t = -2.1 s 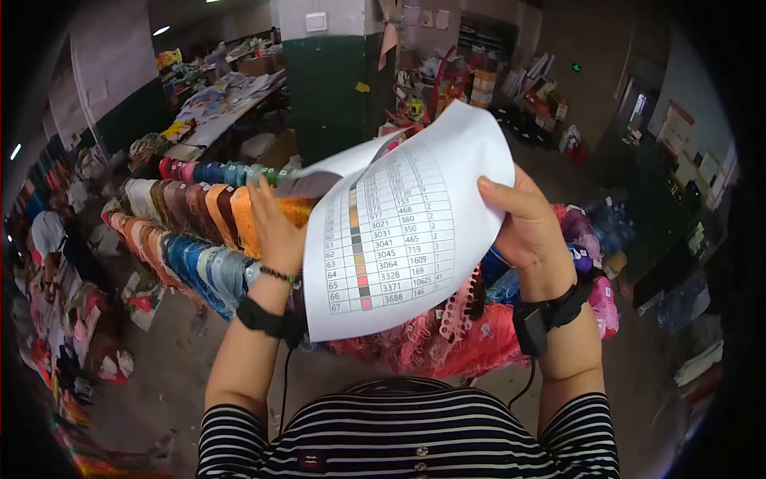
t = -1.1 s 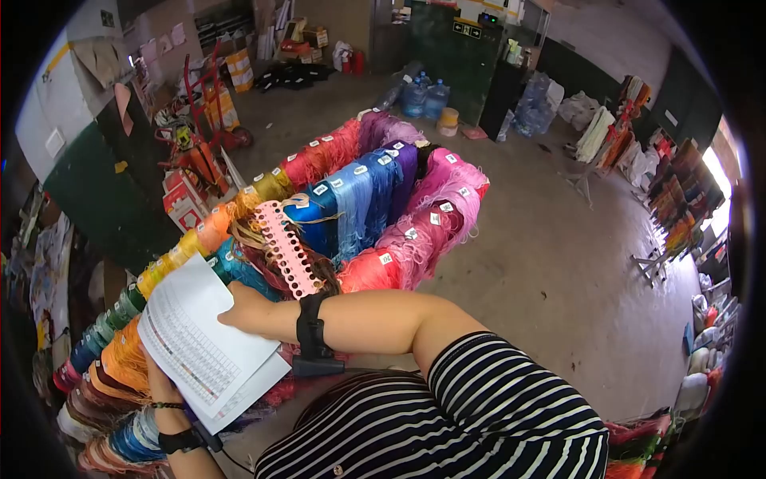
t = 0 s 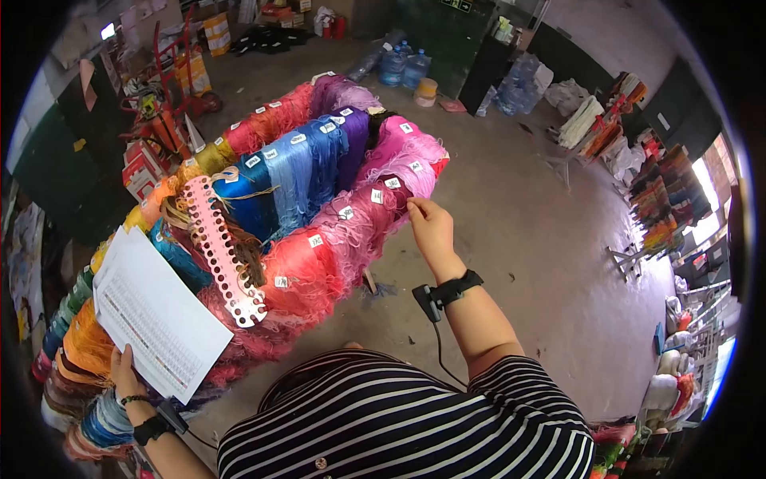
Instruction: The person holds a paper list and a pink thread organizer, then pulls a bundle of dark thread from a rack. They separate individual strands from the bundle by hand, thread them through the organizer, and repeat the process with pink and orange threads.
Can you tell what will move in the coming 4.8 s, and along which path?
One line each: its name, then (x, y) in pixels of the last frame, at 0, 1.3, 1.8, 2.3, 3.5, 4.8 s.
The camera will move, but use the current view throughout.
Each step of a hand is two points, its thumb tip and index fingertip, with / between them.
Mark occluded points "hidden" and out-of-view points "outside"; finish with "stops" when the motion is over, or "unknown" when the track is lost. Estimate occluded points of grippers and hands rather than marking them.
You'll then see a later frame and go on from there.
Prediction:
white printed paper sheets: (158, 314) (145, 302) stops
pink thread strand: (408, 200) (328, 257) (337, 247) (356, 230) stops
left hand: (126, 346)/(128, 339) (119, 335)/(116, 329) stops
right hand: (412, 206)/(412, 201) (336, 279)/(331, 263) (350, 256)/(349, 244) (361, 234)/(364, 229) (361, 238)/(362, 235) (369, 238)/(371, 231)

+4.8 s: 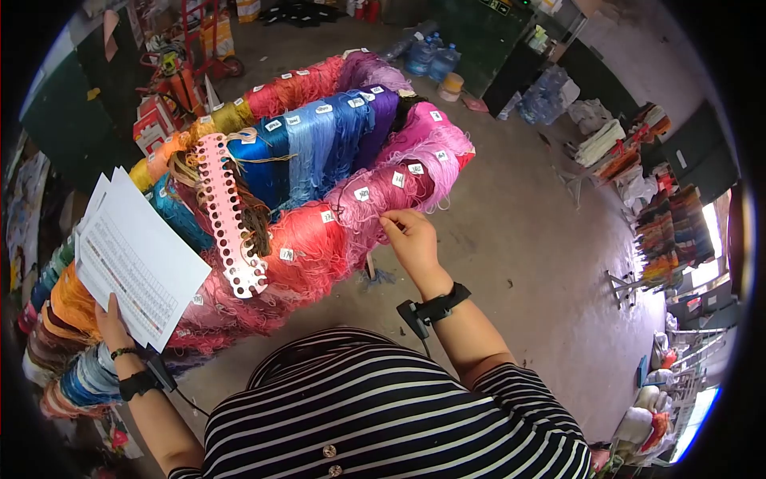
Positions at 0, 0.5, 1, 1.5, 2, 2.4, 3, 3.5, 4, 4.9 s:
pink thread strand: (373, 217) (412, 217) hidden hidden hidden hidden (217, 222) (196, 234) (186, 259) (200, 253)
left hand: (110, 294)/(107, 286) (110, 296)/(107, 288) (95, 302)/(90, 297) (194, 236)/(194, 223) (203, 228)/(200, 210) (208, 230)/(201, 205) (188, 226)/(186, 207) (160, 241)/(163, 229) (122, 407)/(123, 393) (190, 357)/(190, 341)
right hand: (386, 221)/(388, 214) (428, 230)/(424, 228) (567, 328)/(564, 330) (259, 224)/(261, 220) (219, 213)/(229, 230) (220, 219)/(231, 229) (228, 218)/(228, 214) (228, 233)/(231, 220) (225, 230)/(228, 219) (373, 182)/(368, 183)

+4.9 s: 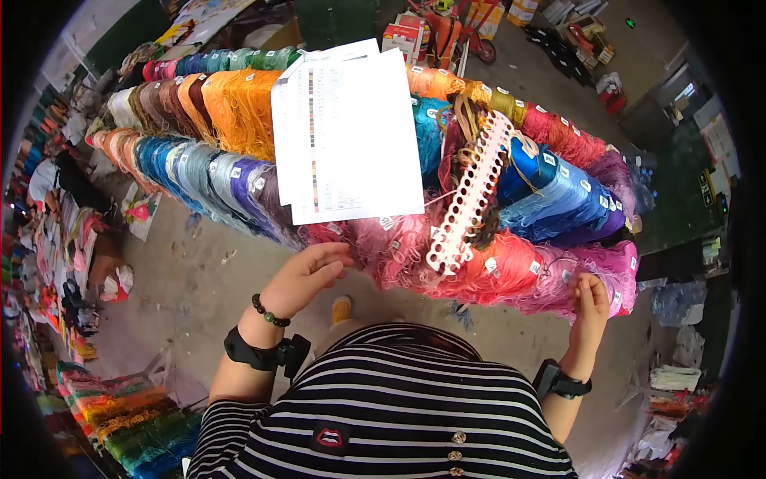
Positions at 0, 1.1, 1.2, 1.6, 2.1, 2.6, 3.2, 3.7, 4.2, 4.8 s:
dark brown thread bundle: (624, 235) (624, 235) (624, 235) (624, 235) (630, 239) (631, 234) (646, 227) (657, 227) (649, 218) (657, 225)
left hand: (338, 263)/(346, 247) (364, 269)/(369, 265) (398, 279)/(398, 276) (563, 324)/(553, 311) (599, 368)/(595, 359) (625, 351)/(618, 346) (633, 249)/(622, 245) (648, 233)/(653, 228) (634, 241)/(634, 229) (637, 240)/(631, 241)
right hand: (585, 280)/(580, 276) (632, 321)/(631, 315) (648, 313)/(648, 307) (629, 253)/(626, 237) (636, 251)/(632, 248) (639, 232)/(635, 230) (650, 221)/(647, 225) (661, 223)/(658, 228) (657, 208)/(655, 214) (668, 221)/(663, 220)

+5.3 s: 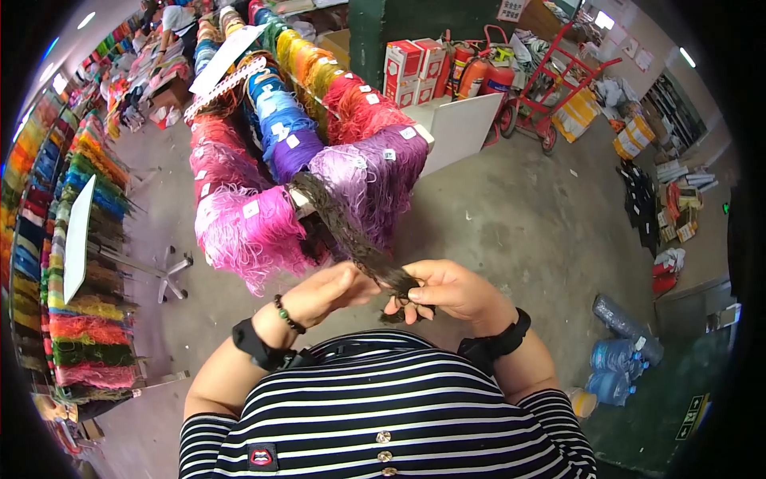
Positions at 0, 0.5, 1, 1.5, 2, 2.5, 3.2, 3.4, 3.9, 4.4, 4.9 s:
dark brown thread bundle: (353, 242) (339, 258) (316, 266) (320, 260) (326, 255) (336, 265) (326, 268) (321, 275) (313, 269) (312, 266) (306, 261)
left hand: (357, 268)/(376, 269) (258, 230)/(260, 214) (317, 284)/(336, 276) (355, 311)/(362, 301) (347, 280)/(357, 272) (388, 313)/(400, 306) (350, 289)/(364, 283) (341, 305)/(358, 288) (354, 315)/(347, 272) (310, 282)/(338, 275) (320, 294)/(331, 284)
right hand: (410, 292)/(387, 290) (401, 315)/(389, 315) (364, 364)/(352, 352) (345, 287)/(333, 295) (366, 319)/(346, 313) (385, 327)/(376, 330) (383, 337)/(372, 339) (385, 304)/(377, 297) (346, 304)/(336, 307) (353, 295)/(345, 299) (358, 261)/(349, 236)

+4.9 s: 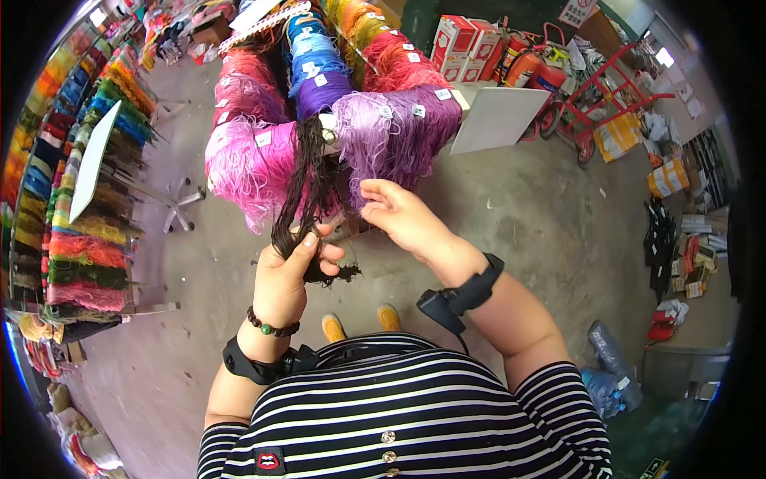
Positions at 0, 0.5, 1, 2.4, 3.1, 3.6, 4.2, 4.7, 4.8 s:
dark brown thread bundle: (305, 198) (307, 206) (315, 208) (320, 212) (321, 208) (325, 211) (324, 209) stops
left hand: (311, 235)/(327, 228) (312, 250)/(328, 248) (334, 260)/(351, 252) (340, 260)/(352, 235) (338, 263)/(350, 229) (340, 264)/(355, 233) (347, 262)/(356, 233) (334, 244)/(353, 237) (322, 239)/(340, 232)
right hand: (362, 211)/(359, 185) (357, 215)/(343, 218) (341, 223)/(335, 253) (348, 254)/(346, 262) (354, 246)/(346, 252) (354, 253)/(352, 261) (352, 252)/(354, 263) (355, 248)/(355, 257) (364, 233)/(361, 242)

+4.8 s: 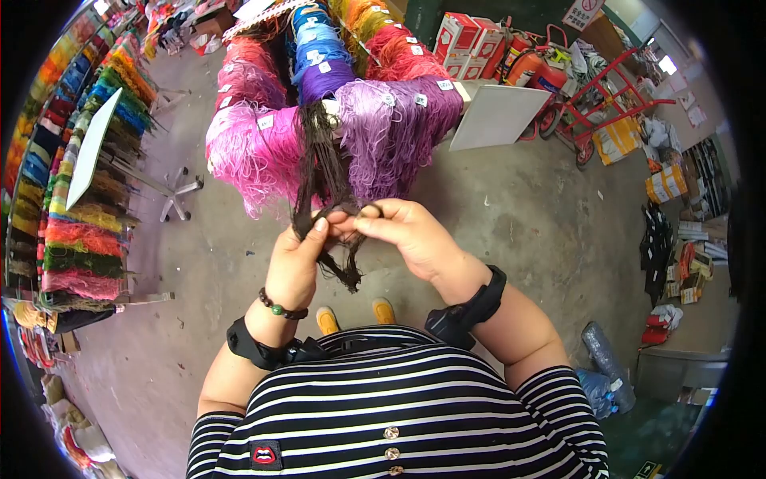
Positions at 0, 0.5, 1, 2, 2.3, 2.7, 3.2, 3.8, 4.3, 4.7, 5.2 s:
left hand: (322, 219)/(339, 214) (353, 237)/(362, 210) (342, 239)/(360, 215) (336, 212)/(353, 212) (313, 208)/(330, 204) (346, 233)/(353, 199) (344, 232)/(357, 203) (341, 226)/(356, 207) (335, 237)/(348, 203) (347, 240)/(357, 206) (341, 233)/(356, 207)
right hand: (364, 214)/(361, 223) (354, 224)/(354, 237) (359, 225)/(353, 232) (354, 220)/(357, 229) (378, 197)/(370, 194) (351, 218)/(355, 234) (353, 220)/(353, 233) (351, 223)/(344, 229) (359, 215)/(355, 228) (348, 224)/(352, 237) (355, 224)/(350, 231)

